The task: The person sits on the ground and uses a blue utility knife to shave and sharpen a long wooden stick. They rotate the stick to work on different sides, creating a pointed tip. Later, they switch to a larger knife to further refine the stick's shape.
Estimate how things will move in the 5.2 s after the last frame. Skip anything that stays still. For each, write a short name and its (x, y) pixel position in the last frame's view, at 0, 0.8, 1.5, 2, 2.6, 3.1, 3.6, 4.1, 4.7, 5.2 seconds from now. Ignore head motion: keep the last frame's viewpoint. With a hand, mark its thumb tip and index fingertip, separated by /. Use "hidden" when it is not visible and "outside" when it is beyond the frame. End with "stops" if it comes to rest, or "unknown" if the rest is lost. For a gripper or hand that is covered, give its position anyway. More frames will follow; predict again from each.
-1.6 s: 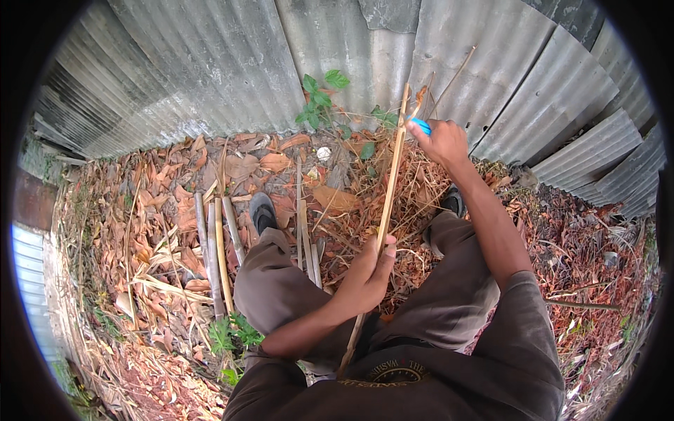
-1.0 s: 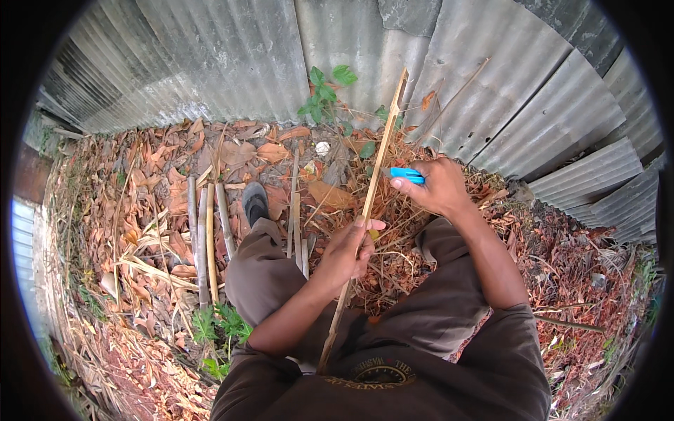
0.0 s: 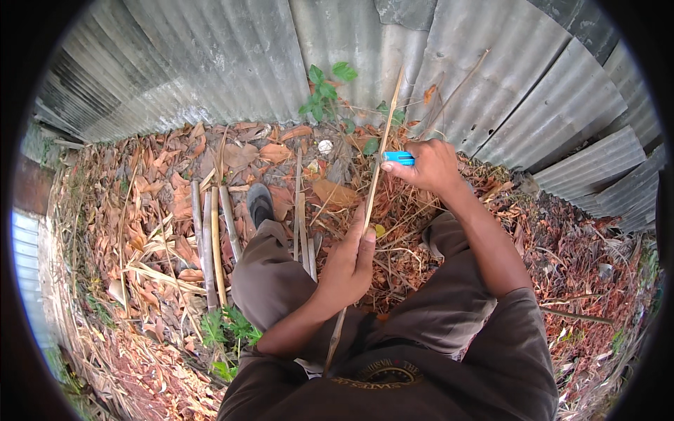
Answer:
long split bamboo stick: (368, 214) (382, 221) (356, 210) (363, 198) (369, 197) (377, 212) (357, 198) (362, 202) (348, 208) (364, 214)
blue utility knife: (400, 159) (430, 132) (451, 131) (396, 155) (408, 122) (432, 115) (458, 103) (393, 181) (377, 179) (404, 120)
left hand: (372, 238)/(364, 208) (381, 246)/(376, 209) (359, 233)/(355, 205) (371, 204)/(361, 174) (371, 219)/(362, 189) (380, 235)/(373, 196) (354, 208)/(371, 199) (353, 200)/(363, 222) (339, 206)/(351, 232) (353, 217)/(364, 244)
right hand: (382, 169)/(409, 159) (414, 136)/(439, 137) (433, 121)/(450, 145) (384, 165)/(409, 159) (389, 132)/(412, 132) (417, 116)/(438, 121) (446, 95)/(460, 120) (377, 196)/(407, 185) (361, 191)/(393, 183) (386, 131)/(411, 136)

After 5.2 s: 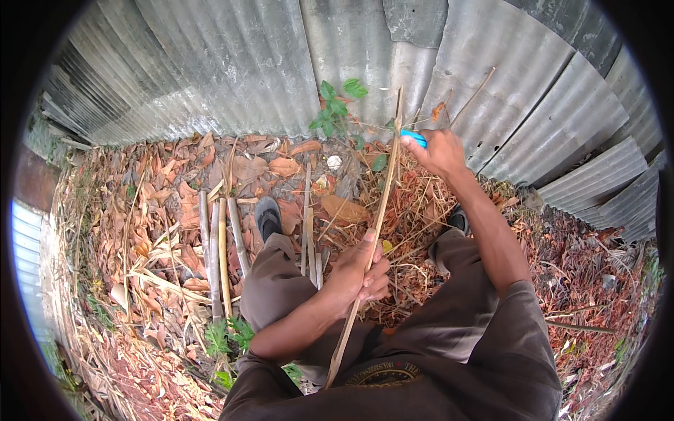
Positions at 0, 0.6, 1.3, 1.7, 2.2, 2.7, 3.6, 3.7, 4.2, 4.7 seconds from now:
long split bamboo stick: (377, 232) (374, 229) (374, 221) (368, 222) (371, 227) (370, 228) (365, 222) (364, 213) (377, 225) (368, 232)
blue utility knife: (415, 139) (410, 158) (404, 182) (398, 173) (400, 190) (398, 194) (459, 149) (465, 144) (411, 173) (406, 160)
left hand: (366, 234)/(376, 260) (366, 232)/(373, 258) (369, 219)/(378, 242) (362, 224)/(372, 247) (363, 230)/(373, 253) (364, 235)/(372, 255) (367, 233)/(377, 243) (366, 218)/(378, 225) (380, 227)/(385, 243) (368, 241)/(372, 259)
right hand: (398, 150)/(421, 154) (473, 137)/(487, 163) (389, 193)/(418, 188) (382, 182)/(412, 180) (385, 202)/(408, 193) (384, 205)/(409, 198) (478, 133)/(487, 156) (454, 140)/(465, 158) (397, 181)/(423, 182) (389, 172)/(415, 167)

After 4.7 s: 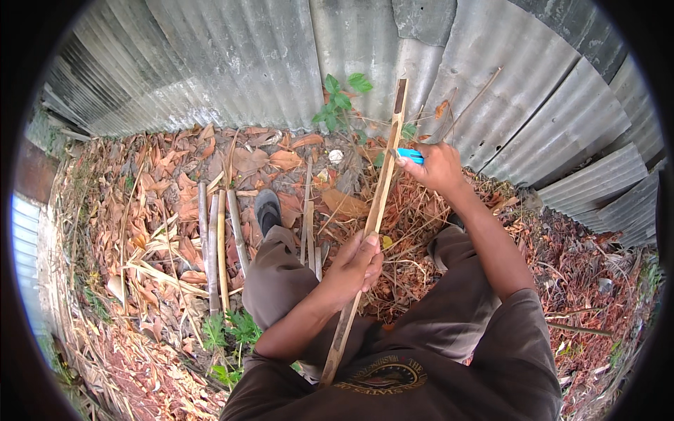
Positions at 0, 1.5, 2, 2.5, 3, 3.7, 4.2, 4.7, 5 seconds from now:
long split bamboo stick: (373, 226) (358, 235) (367, 208) (367, 221) (364, 226) (428, 263) (370, 236) (366, 233) (364, 234)
blue utility knife: (411, 156) (447, 135) (428, 175) (400, 177) (395, 175) (409, 185) (419, 192) (398, 197) (394, 202)
left hand: (373, 236)/(376, 253) (354, 265)/(363, 275) (374, 206)/(381, 216) (377, 217)/(380, 227) (373, 225)/(373, 235) (415, 291)/(415, 299) (376, 239)/(384, 242) (375, 237)/(379, 240) (378, 244)/(377, 246)
right hand: (394, 167)/(419, 163) (434, 131)/(453, 149) (415, 181)/(433, 184) (385, 190)/(413, 176) (380, 184)/(405, 177) (481, 117)/(484, 141) (410, 195)/(429, 197) (385, 207)/(414, 203) (382, 217)/(411, 204)

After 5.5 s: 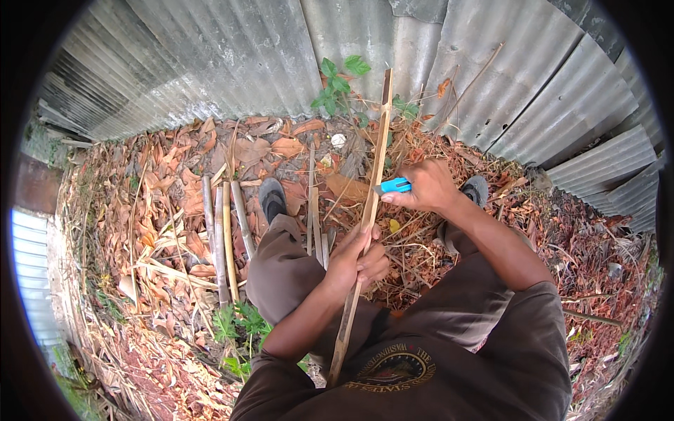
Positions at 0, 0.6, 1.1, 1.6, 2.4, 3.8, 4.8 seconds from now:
long split bamboo stick: (368, 222) (384, 221) (406, 224) (375, 207) (386, 220) (400, 201) (375, 219)
blue utility knife: (397, 186) (416, 151) (497, 123) (404, 182) (419, 145) (433, 159) (412, 157)
left hand: (365, 228)/(376, 238) (378, 232)/(386, 247) (398, 254)/(403, 266) (369, 218)/(379, 235) (379, 232)/(385, 250) (400, 207)/(409, 224) (377, 221)/(384, 236)
right hand: (382, 196)/(410, 186) (399, 164)/(424, 156) (483, 108)/(494, 136) (391, 198)/(415, 182) (405, 151)/(433, 158) (418, 170)/(442, 163) (395, 164)/(420, 166)

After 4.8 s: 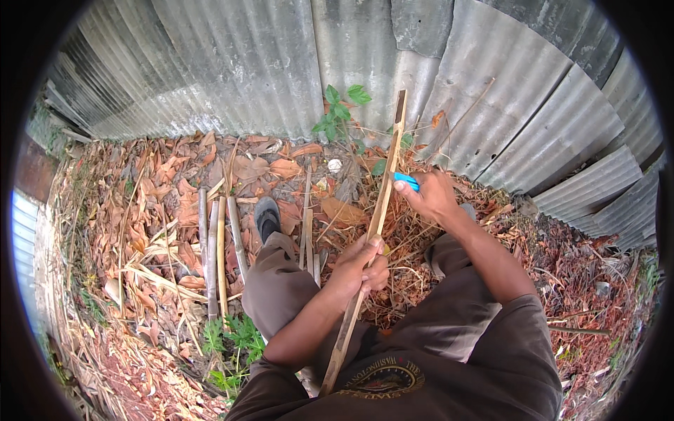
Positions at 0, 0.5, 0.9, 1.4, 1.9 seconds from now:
long split bamboo stick: (373, 236) (444, 286) (362, 236) stops
blue utility knife: (408, 182) (487, 145) (416, 183) (400, 193) (394, 191)
left hand: (375, 237)/(381, 252) (421, 321)/(416, 335) (363, 246)/(374, 252) (374, 236)/(378, 249) (367, 239)/(372, 252)
right hand: (392, 187)/(414, 190) (478, 132)/(487, 152) (403, 189)/(426, 191) (389, 199)/(414, 193) (381, 203)/(405, 194)

